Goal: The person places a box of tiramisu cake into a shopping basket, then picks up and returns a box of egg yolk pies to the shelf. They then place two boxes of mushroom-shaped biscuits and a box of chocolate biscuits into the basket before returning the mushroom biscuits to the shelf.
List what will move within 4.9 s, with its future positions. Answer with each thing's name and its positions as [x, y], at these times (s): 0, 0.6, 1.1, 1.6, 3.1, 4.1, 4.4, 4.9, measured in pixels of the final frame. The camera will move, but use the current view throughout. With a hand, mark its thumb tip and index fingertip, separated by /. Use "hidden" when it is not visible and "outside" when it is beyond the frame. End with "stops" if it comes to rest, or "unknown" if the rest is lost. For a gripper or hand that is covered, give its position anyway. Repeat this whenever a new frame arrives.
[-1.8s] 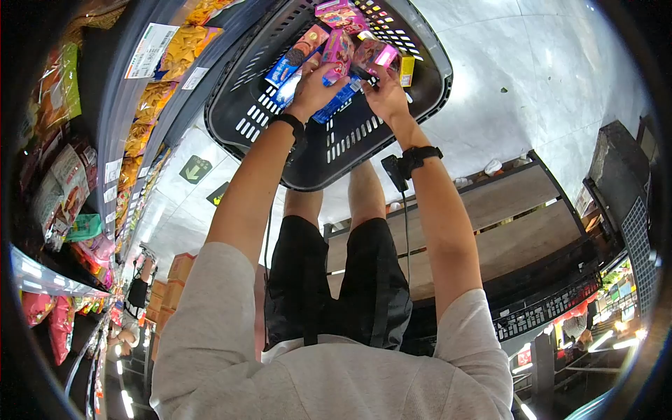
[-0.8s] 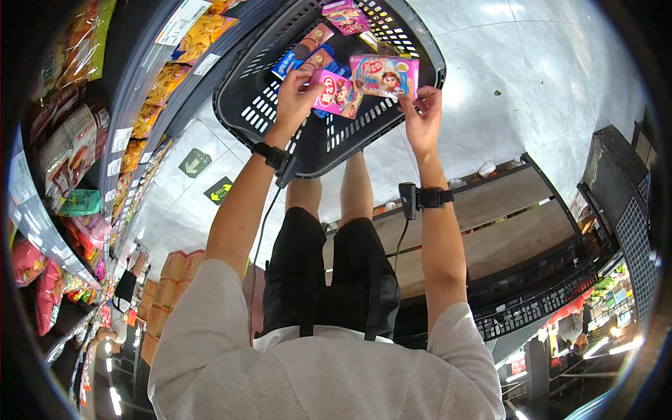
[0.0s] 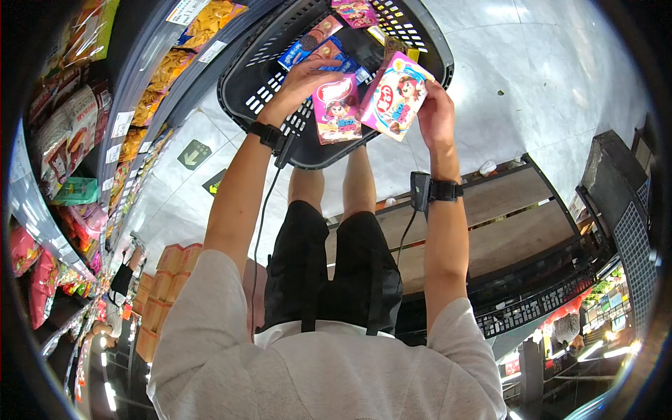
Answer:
pink mushroom biscuit box: [337, 109] [329, 130] [309, 171] [235, 355] hidden hidden hidden hidden
pink mushroom biscuit box: [397, 96] [351, 105] [341, 163] [313, 331] hidden hidden hidden hidden
left hand: [338, 77]/[341, 68] [320, 76]/[331, 76] [319, 158]/[327, 131] [216, 376]/[226, 321] unknown
right hand: [429, 83]/[419, 76] [365, 97]/[364, 83] [380, 145]/[347, 136] [301, 374]/[284, 298] unknown

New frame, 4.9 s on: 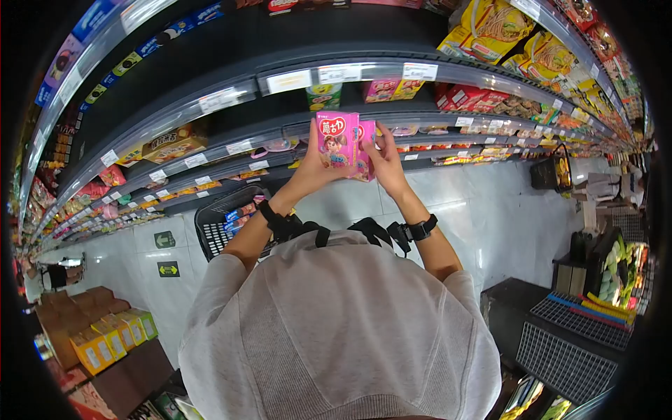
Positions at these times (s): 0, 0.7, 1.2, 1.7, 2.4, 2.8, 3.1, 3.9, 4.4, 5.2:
pink mushroom biscuit box: [337, 140] [392, 123] [375, 99] [381, 98] [383, 96] [384, 95] [378, 101] [400, 136] [415, 117] [385, 140]
pink mushroom biscuit box: [365, 149] [389, 92] [391, 91] [380, 94] stops
left hand: [352, 169]/[324, 119] [387, 136]/[380, 116] [373, 108]/[360, 93] [380, 104]/[369, 87] [386, 106]/[377, 90] [385, 107]/[371, 99] [380, 119]/[358, 106] [386, 158]/[381, 141] [404, 138]/[396, 123] [381, 154]/[368, 139]
right hand: [364, 144]/[374, 123] [397, 102]/[396, 88] [396, 99]/[402, 88] [395, 103]/[400, 101] [394, 109]/[398, 96] [390, 120]/[393, 100] [388, 126]/[393, 108] [390, 134]/[402, 130] [405, 120]/[414, 111] [389, 150]/[403, 115]

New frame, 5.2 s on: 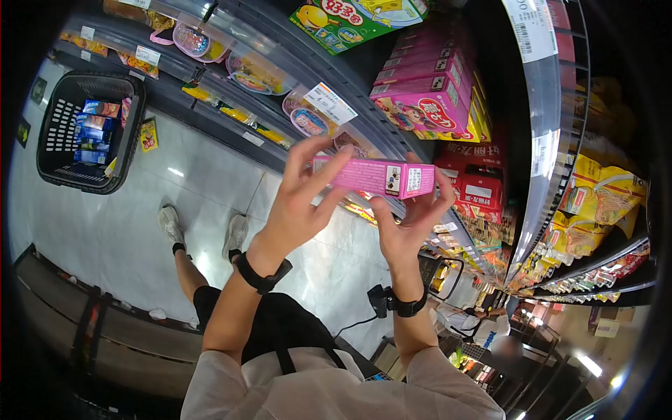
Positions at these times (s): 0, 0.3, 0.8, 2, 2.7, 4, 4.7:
pink mushroom biscuit box: [375, 177] [392, 163] [380, 174] [183, 146] [190, 168] [187, 199] [204, 193]
left hand: [342, 191]/[350, 151] [347, 180]/[350, 131] [371, 221]/[323, 104] [198, 180]/[158, 122] [199, 207]/[159, 131] [192, 230]/[165, 172] [211, 223]/[182, 164]
right hand: [365, 198]/[438, 168] [388, 193]/[458, 166] [418, 225]/[456, 180] [335, 28]/[353, 16] outside [462, 23]/[464, 5] outside

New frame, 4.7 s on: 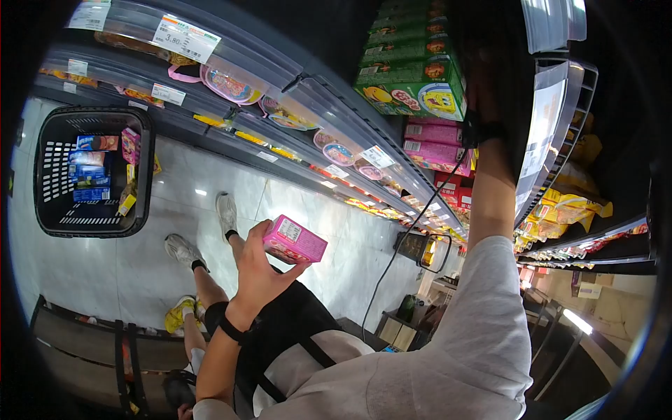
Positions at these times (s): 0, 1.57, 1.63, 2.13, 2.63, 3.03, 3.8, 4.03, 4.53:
pink mushroom biscuit box: [294, 241] [454, 215] [451, 213] [446, 213] [441, 208] [437, 204] [428, 212] [433, 209] [439, 192]
pink mushroom biscuit box: [438, 157] [455, 167] [455, 167] [459, 170] [465, 171] [456, 168] [456, 180] [458, 182] [468, 183]
green SpongeBob biscuit box: hidden hidden hidden hidden hidden hidden [472, 132] [476, 135] [481, 156]
left hand: [302, 262]/[269, 222] [439, 233]/[453, 184] [437, 231]/[449, 184] [432, 225]/[442, 188] [425, 217]/[436, 184] [421, 216]/[431, 182] [413, 223]/[422, 192] [417, 217]/[425, 186] [424, 202]/[434, 163]

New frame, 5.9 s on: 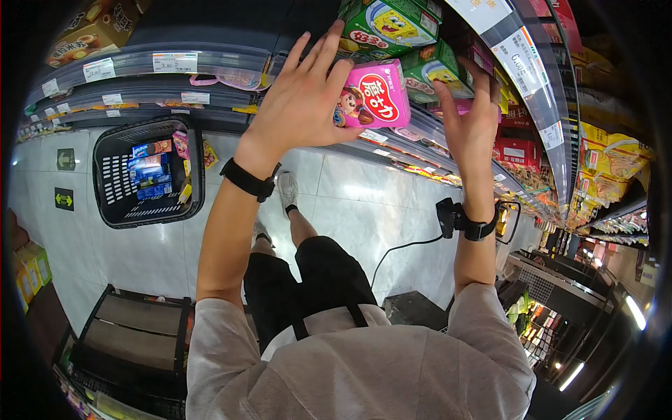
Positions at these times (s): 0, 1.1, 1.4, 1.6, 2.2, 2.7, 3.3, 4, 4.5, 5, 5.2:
pink mushroom biscuit box: [368, 97] [371, 104] [368, 114] [363, 120] [371, 119] [378, 120] [374, 113] [391, 92] stops
green SpongeBob biscuit box: [433, 71] [441, 82] [431, 78] [408, 60] [392, 43] [395, 52] [384, 46] [384, 36] stops
left hand: [359, 124]/[348, 64] [365, 134]/[352, 75] [362, 143]/[348, 83] [353, 151]/[336, 87] [365, 149]/[347, 85] [370, 144]/[352, 86] [369, 143]/[347, 79] [384, 135]/[362, 59] [381, 135]/[362, 56] [379, 131]/[361, 59] [380, 137]/[363, 61]
right hand: [439, 85]/[460, 58] [463, 103]/[483, 89] [460, 99]/[481, 85] [436, 83]/[459, 65] [424, 57]/[443, 50] [411, 72]/[451, 45] [427, 59]/[406, 48] [396, 50]/[386, 36] [405, 59]/[392, 44] [393, 52]/[379, 39] [396, 54]/[381, 39]

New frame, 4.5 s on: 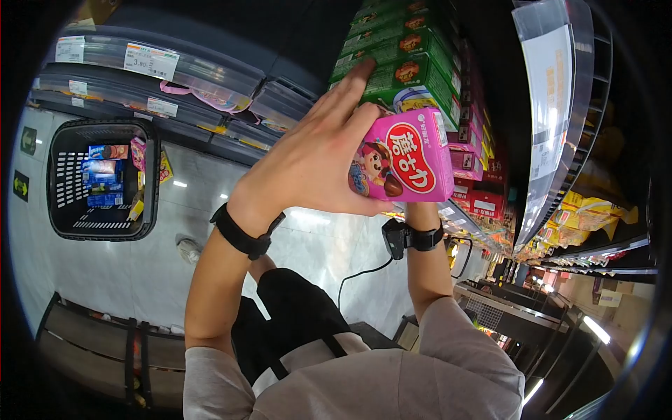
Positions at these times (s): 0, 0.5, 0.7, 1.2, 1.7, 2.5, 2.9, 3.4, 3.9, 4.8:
pink mushroom biscuit box: [402, 157] [400, 156] [399, 157] [393, 245] [384, 264] [392, 236] [392, 230] [459, 196] [451, 173] [446, 155]
pink mushroom biscuit box: [465, 166] [465, 166] [465, 166] [459, 175] [455, 166] [451, 163] [459, 162] stops
green SpongeBob biscuit box: [407, 86] [407, 86] [408, 88] [401, 112] stops
left hand: [382, 199]/[381, 109] [380, 193]/[380, 111] [379, 200]/[382, 115] [376, 266]/[383, 197] [378, 287]/[382, 230] [400, 276]/[381, 219] [392, 244]/[380, 211] [443, 213]/[466, 185] [431, 186]/[454, 163] [426, 165]/[438, 142]
right hand: [417, 116]/[402, 94] [407, 106]/[390, 85] [409, 108]/[392, 86] [435, 175]/[479, 183] [425, 169]/[464, 179] [424, 169]/[437, 169] [427, 216]/[435, 204] [435, 215]/[451, 201] [435, 189]/[445, 179] [430, 174]/[441, 165]

